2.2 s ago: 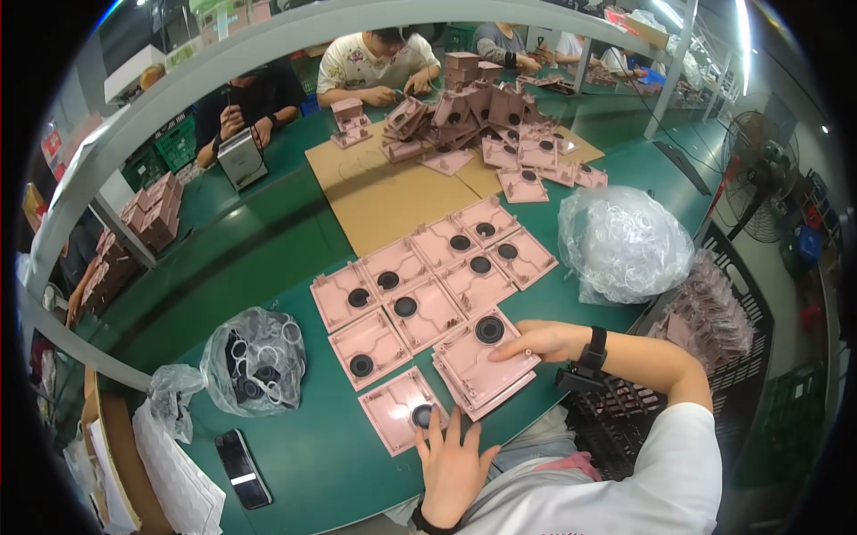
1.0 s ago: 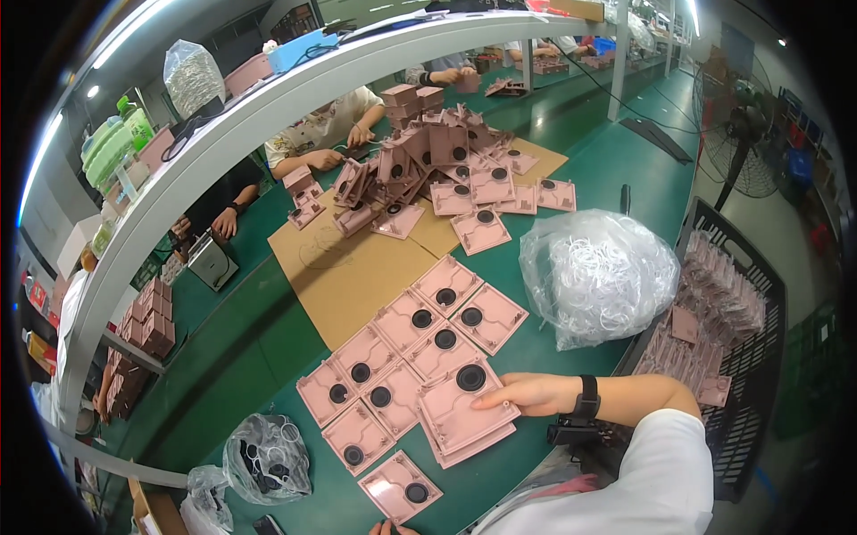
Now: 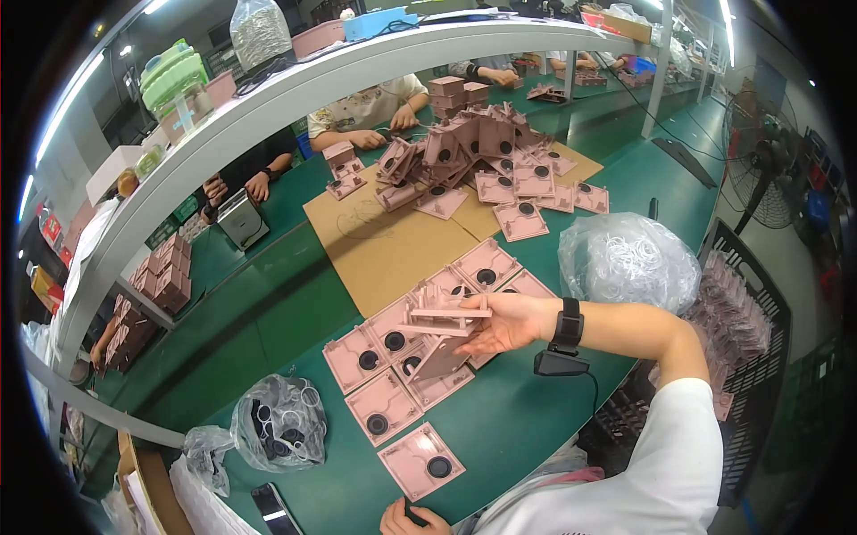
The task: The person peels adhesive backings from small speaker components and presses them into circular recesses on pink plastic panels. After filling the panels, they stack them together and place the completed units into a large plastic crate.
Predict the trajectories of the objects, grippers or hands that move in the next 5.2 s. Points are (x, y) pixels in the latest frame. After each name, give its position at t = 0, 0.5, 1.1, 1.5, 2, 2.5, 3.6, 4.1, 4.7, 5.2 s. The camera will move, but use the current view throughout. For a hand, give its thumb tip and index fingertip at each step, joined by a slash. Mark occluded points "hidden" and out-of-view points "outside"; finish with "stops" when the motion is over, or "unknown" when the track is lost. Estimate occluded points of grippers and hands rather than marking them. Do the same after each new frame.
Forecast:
stack of pink plastic panels: (442, 337) (475, 384) (443, 204) stops
pink panel with speaker: (528, 286) (528, 286) (528, 286) (526, 301) (436, 451) (463, 411) (460, 381) (476, 332) (443, 285) (448, 286)
pink panel with speaker: (422, 461) (422, 461) (422, 461) (422, 461) (404, 465) (437, 381) hidden hidden hidden hidden
pink panel with speaker: (477, 330) (477, 330) (477, 330) (477, 330) (477, 330) (477, 330) (448, 394) hidden hidden hidden
pink panel with speaker: (435, 377) (435, 377) (435, 377) (435, 377) (435, 377) (435, 377) (426, 405) (443, 373) hidden hidden
pink panel with speaker: (383, 407) (383, 407) (383, 407) (383, 407) (383, 407) (383, 407) (383, 407) (383, 407) (375, 411) (422, 392)
left hand: (411, 509)/(403, 501) (411, 508)/(402, 500) (412, 509)/(396, 500) (441, 489)/(405, 473) (407, 493)/(386, 475) (406, 484)/(410, 457) (413, 426)/(414, 408) (406, 430)/(413, 409) (357, 416)/(335, 406) (415, 411)/(368, 394)
right hand: (464, 314)/(452, 337) (484, 364)/(471, 370) (491, 230)/(492, 222) (539, 289)/(538, 282) (455, 436)/(463, 435) (486, 376)/(475, 356) (463, 349)/(457, 351) (481, 298)/(472, 301) (452, 263)/(463, 239) (482, 270)/(500, 252)

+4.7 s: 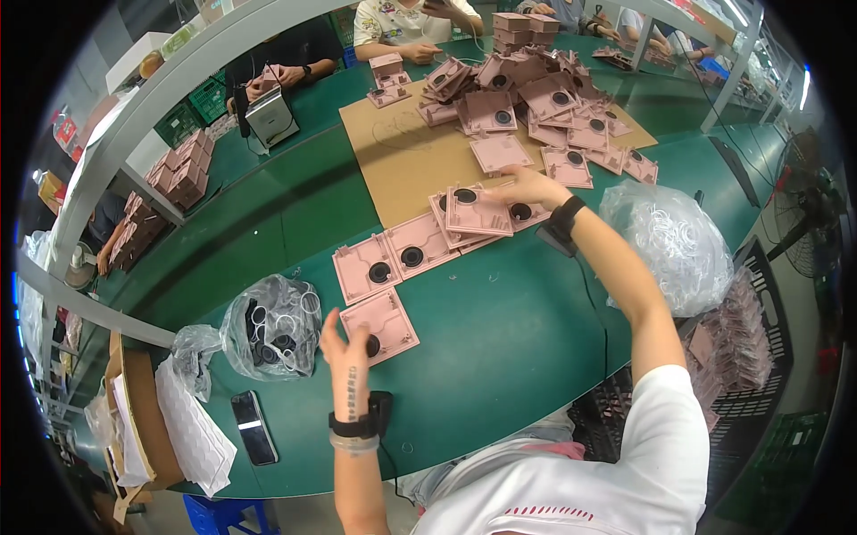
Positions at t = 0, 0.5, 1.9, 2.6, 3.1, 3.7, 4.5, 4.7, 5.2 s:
pink panel with speaker: (479, 210) (482, 214) (495, 202) (494, 245) (502, 239) (482, 178) hidden hidden hidden
pink panel with speaker: (379, 326) (431, 316) (409, 298) (465, 251) (488, 286) (480, 216) (490, 197) (500, 112) hidden
pink panel with speaker: (525, 209) (528, 204) (495, 225) hidden hidden hidden hidden hidden hidden
pink panel with speaker: (449, 230) (449, 230) (449, 230) hidden hidden hidden (485, 247) (491, 150) hidden
pink panel with speaker: (419, 245) (419, 245) (419, 245) (419, 245) (419, 245) (419, 245) (419, 245) (419, 245) (404, 230)
left hand: (360, 328)/(338, 313) (421, 334)/(375, 307) (412, 307)/(391, 296) (482, 285)/(445, 251) (480, 308)/(441, 283) (450, 242)/(422, 230) (434, 199)/(444, 200) (365, 167)/(370, 177) (321, 258)/(327, 262)
right hand: (495, 189)/(510, 170) (521, 206)/(542, 194) (501, 199)/(498, 196) (509, 222)/(491, 223) (501, 273)/(496, 236) (499, 212)/(493, 201) (515, 190)/(499, 186) (534, 116)/(530, 116) (412, 241)/(415, 242)

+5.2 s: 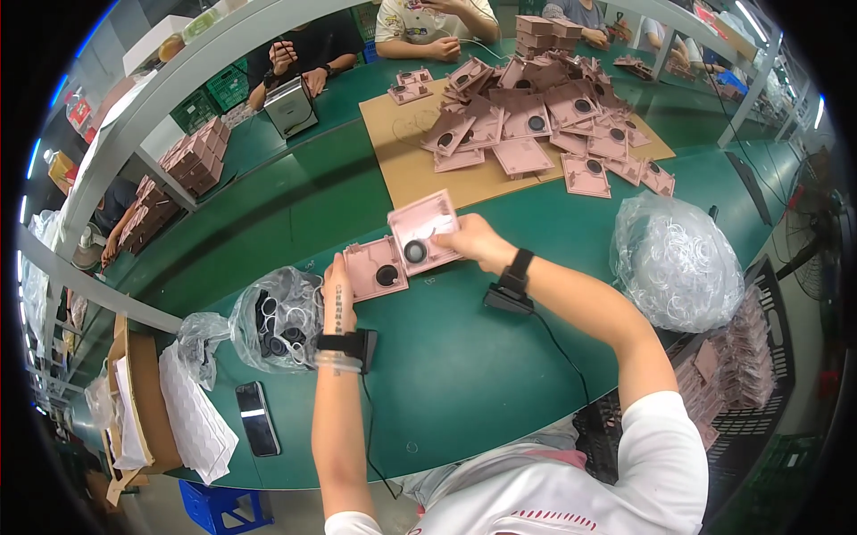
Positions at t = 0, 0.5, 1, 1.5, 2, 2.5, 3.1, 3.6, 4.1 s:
pink panel with speaker: (426, 233) (462, 237) hidden hidden hidden hidden hidden hidden hidden
pink panel with speaker: (374, 269) (418, 232) hidden hidden hidden hidden hidden hidden hidden
clear plastic bag: hidden hidden (661, 409) (661, 409) (663, 410) (704, 414) (631, 367) (526, 326) (472, 334)
clear plastic bag with pink panels: hidden hidden hidden (648, 375) (648, 375) (648, 375) (648, 375) (627, 394) (628, 401)
left hand: (337, 254)/(342, 258) (345, 261)/(373, 254) (585, 326)/(588, 324) (607, 391)/(610, 389) (603, 385)/(600, 386) (667, 424)/(681, 405) (657, 341)/(662, 316) (562, 301)/(562, 270) (504, 288)/(498, 263)
right hand: (430, 243)/(433, 243) (428, 224)/(419, 214) (837, 314)/(842, 291) (665, 428)/(673, 420) (665, 408)/(669, 408) (686, 424)/(689, 420) (676, 410)/(676, 402) (626, 425)/(630, 422) (625, 435)/(625, 436)

